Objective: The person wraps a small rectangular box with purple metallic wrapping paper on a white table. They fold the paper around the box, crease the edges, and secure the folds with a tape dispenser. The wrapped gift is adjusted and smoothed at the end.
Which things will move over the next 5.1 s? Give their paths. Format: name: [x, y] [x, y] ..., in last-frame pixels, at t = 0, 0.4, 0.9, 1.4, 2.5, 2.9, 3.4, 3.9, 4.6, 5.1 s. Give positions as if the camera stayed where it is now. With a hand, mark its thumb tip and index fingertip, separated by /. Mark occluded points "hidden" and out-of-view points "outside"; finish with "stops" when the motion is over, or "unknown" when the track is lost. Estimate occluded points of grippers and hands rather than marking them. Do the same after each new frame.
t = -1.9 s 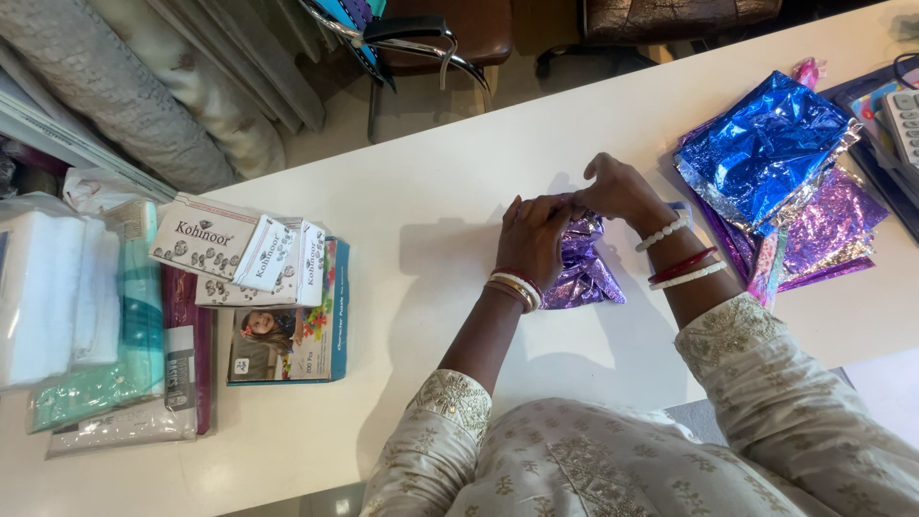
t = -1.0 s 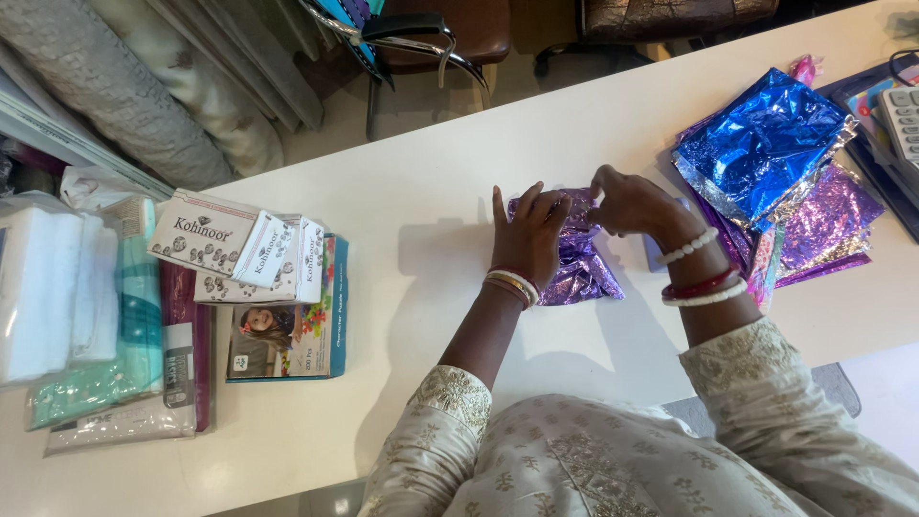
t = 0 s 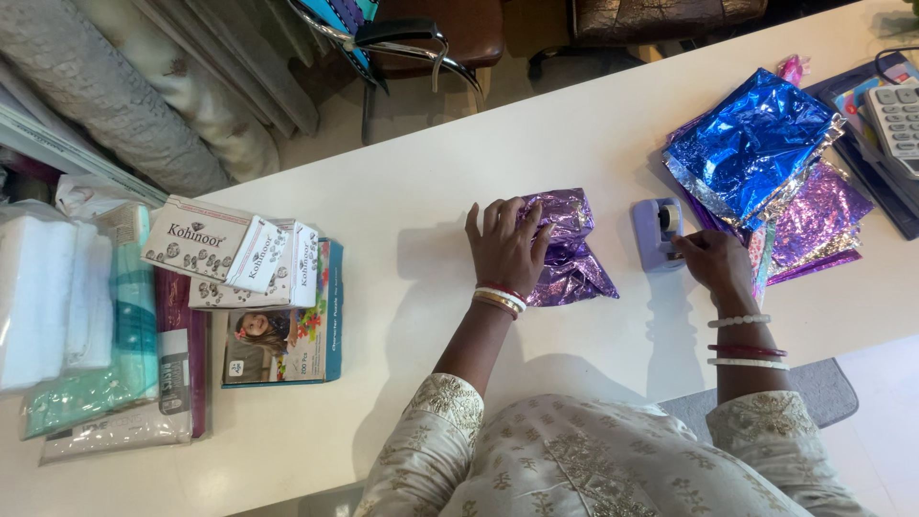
left hand: [551, 225]/[538, 205] [554, 233]/[538, 205] [555, 233]/[540, 207] [545, 232]/[563, 201] [545, 231]/[531, 195] [519, 227]/[512, 187] [519, 233]/[526, 212] [520, 232]/[520, 213] [521, 228]/[520, 202] [526, 232]/[514, 195]
right hand: [677, 241]/[686, 245] [679, 239]/[681, 250] [692, 246]/[685, 253] [687, 257]/[694, 249] [665, 276]/[665, 277] [586, 217]/[591, 210] [533, 197]/[545, 180] [523, 205]/[547, 196] [552, 220]/[536, 192] [576, 234]/[577, 208]

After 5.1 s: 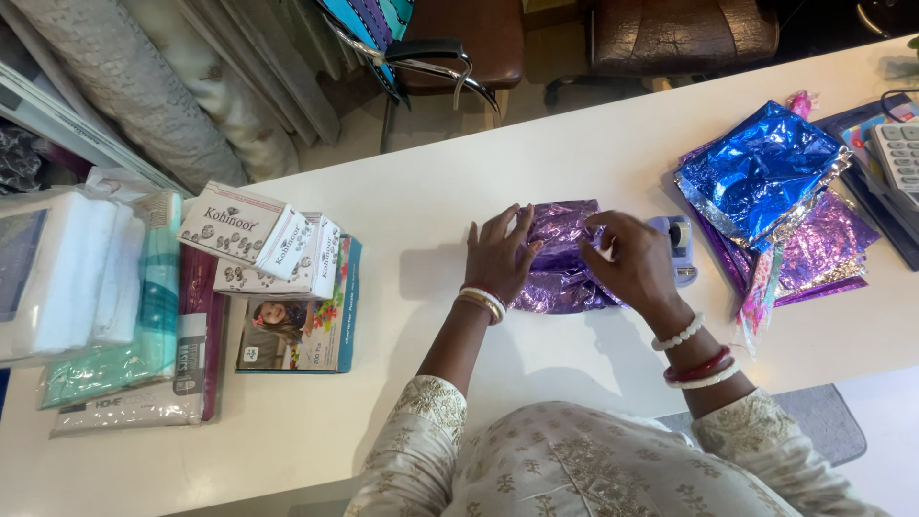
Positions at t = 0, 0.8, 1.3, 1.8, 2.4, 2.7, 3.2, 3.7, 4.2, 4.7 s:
box wrapped in purple metallic paper: [560, 256] [566, 254] [582, 266] [576, 273] [551, 229] [559, 238] [539, 230] [567, 252] [560, 246] [542, 233]
left hand: [540, 241]/[529, 206] [539, 232]/[530, 218] [514, 265]/[538, 241] [554, 320]/[548, 253] [538, 281]/[515, 227] [536, 285]/[519, 238] [532, 281]/[512, 231] [545, 284]/[525, 219] [535, 285]/[515, 219] [554, 296]/[496, 224]
right hand: [588, 246]/[591, 221] [596, 234]/[589, 231] [604, 261]/[582, 281] [588, 277]/[568, 293] [608, 202]/[592, 221] [562, 160]/[571, 149] [570, 254]/[565, 240] [549, 220]/[527, 141] [557, 184]/[550, 184] [537, 306]/[584, 267]

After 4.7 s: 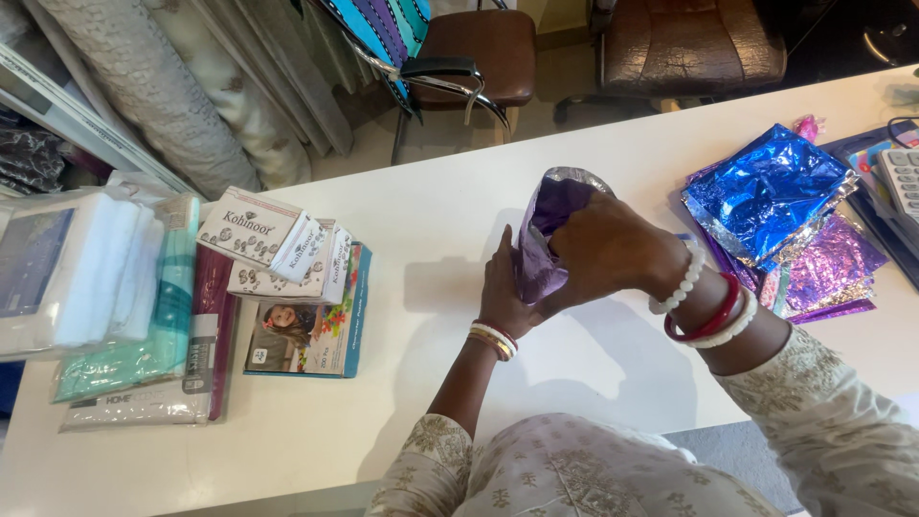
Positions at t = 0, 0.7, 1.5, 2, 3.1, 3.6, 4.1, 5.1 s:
box wrapped in purple metallic paper: [549, 241] [566, 244] [563, 238] [555, 236] [556, 256] [557, 254] [559, 264] [553, 267]
left hand: [560, 305]/[504, 232] [558, 295]/[506, 250] [561, 287]/[538, 258] [566, 282]/[558, 241] [575, 253]/[572, 233] [564, 285]/[546, 278] [553, 247]/[563, 211] [542, 273]/[538, 220]
right hand: [542, 310]/[589, 274] [673, 201]/[671, 187] [560, 293]/[586, 243] [555, 293]/[576, 237] [566, 263]/[566, 249] [564, 260]/[570, 255] [566, 265]/[573, 264] [578, 271]/[582, 266]

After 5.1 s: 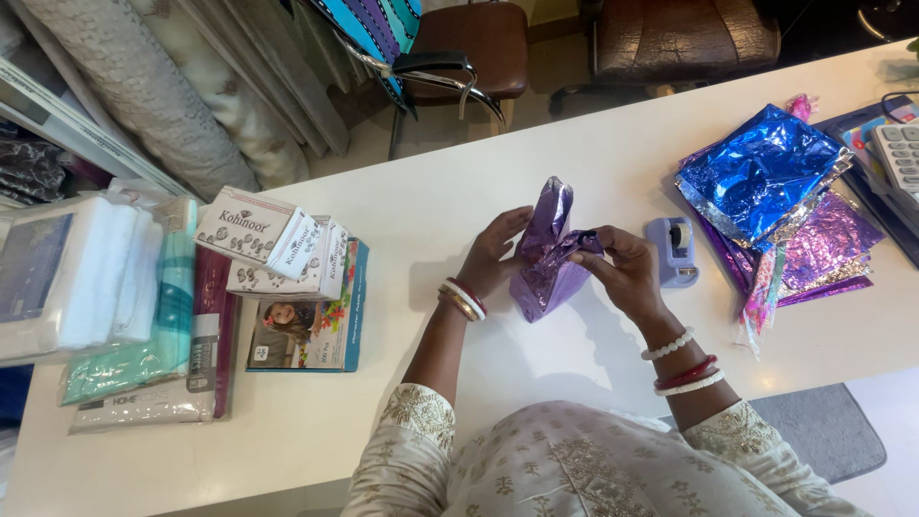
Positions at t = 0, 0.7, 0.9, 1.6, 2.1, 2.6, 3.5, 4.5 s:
box wrapped in purple metallic paper: [549, 256] [558, 256] [554, 255] [549, 259] [545, 243] [538, 245] [534, 241] [543, 262]
left hand: [538, 262]/[533, 209] [549, 240]/[554, 234] [544, 238]/[547, 230] [540, 252]/[535, 213] [530, 256]/[519, 236] [488, 249]/[477, 243] [566, 249]/[550, 217] [582, 234]/[560, 224]
right hand: [573, 258]/[577, 253] [572, 261]/[573, 255] [571, 279]/[569, 248] [568, 254]/[575, 248] [571, 278]/[585, 256] [562, 278]/[578, 259] [544, 281]/[556, 225] [542, 265]/[545, 245]

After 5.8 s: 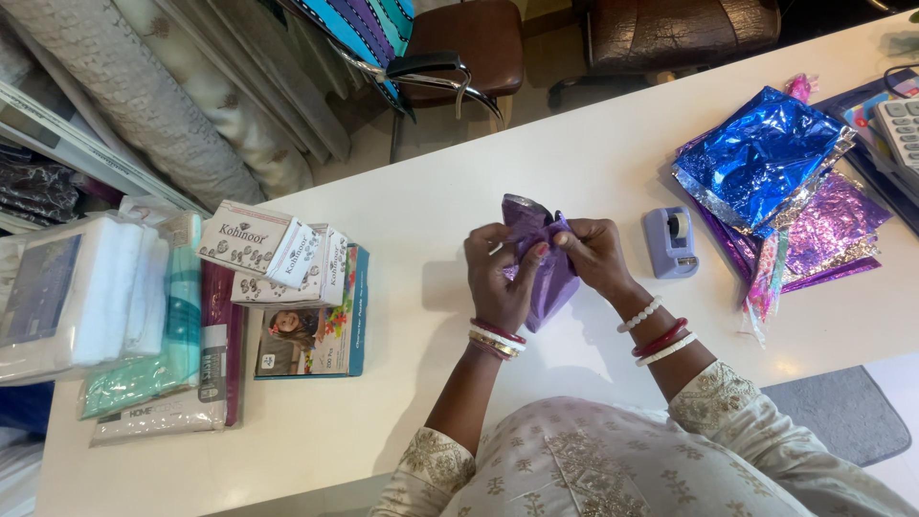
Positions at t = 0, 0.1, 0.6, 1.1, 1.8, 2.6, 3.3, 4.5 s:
left hand: [547, 248]/[534, 246] [537, 245]/[527, 242] [533, 243]/[528, 211] [555, 248]/[546, 224] [555, 255]/[515, 214] [528, 232]/[526, 247] [556, 264]/[536, 239] [549, 277]/[518, 224]
right hand: [552, 235]/[552, 250] [545, 266]/[542, 250] [548, 271]/[545, 239] [547, 257]/[540, 253] [545, 244]/[545, 246] [539, 287]/[561, 224] [551, 278]/[553, 269] [529, 296]/[538, 252]

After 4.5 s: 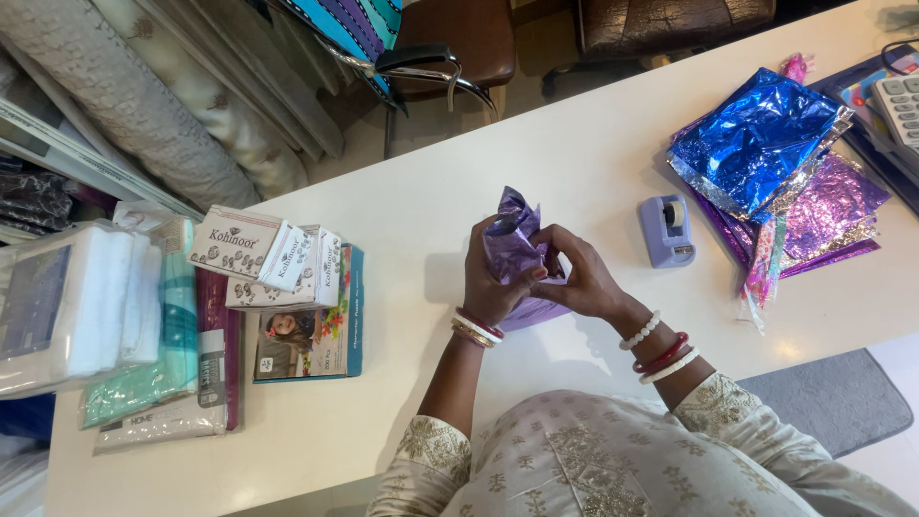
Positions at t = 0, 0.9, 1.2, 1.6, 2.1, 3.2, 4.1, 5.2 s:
box wrapped in purple metallic paper: [521, 260] [519, 268] [518, 268] [519, 270] [522, 274] [532, 276] [525, 275] [535, 262]
left hand: [543, 272]/[511, 218] [501, 241]/[503, 206] [489, 212]/[509, 210] [485, 206]/[505, 206] [482, 199]/[503, 207] [502, 214]/[508, 208] [495, 209]/[504, 204] [497, 217]/[492, 195]
right hand: [524, 291]/[532, 246] [528, 279]/[527, 263] [526, 279]/[525, 256] [525, 283]/[515, 276] [521, 261]/[519, 260] [527, 238]/[537, 258] [526, 264]/[532, 251] [527, 255]/[527, 218]

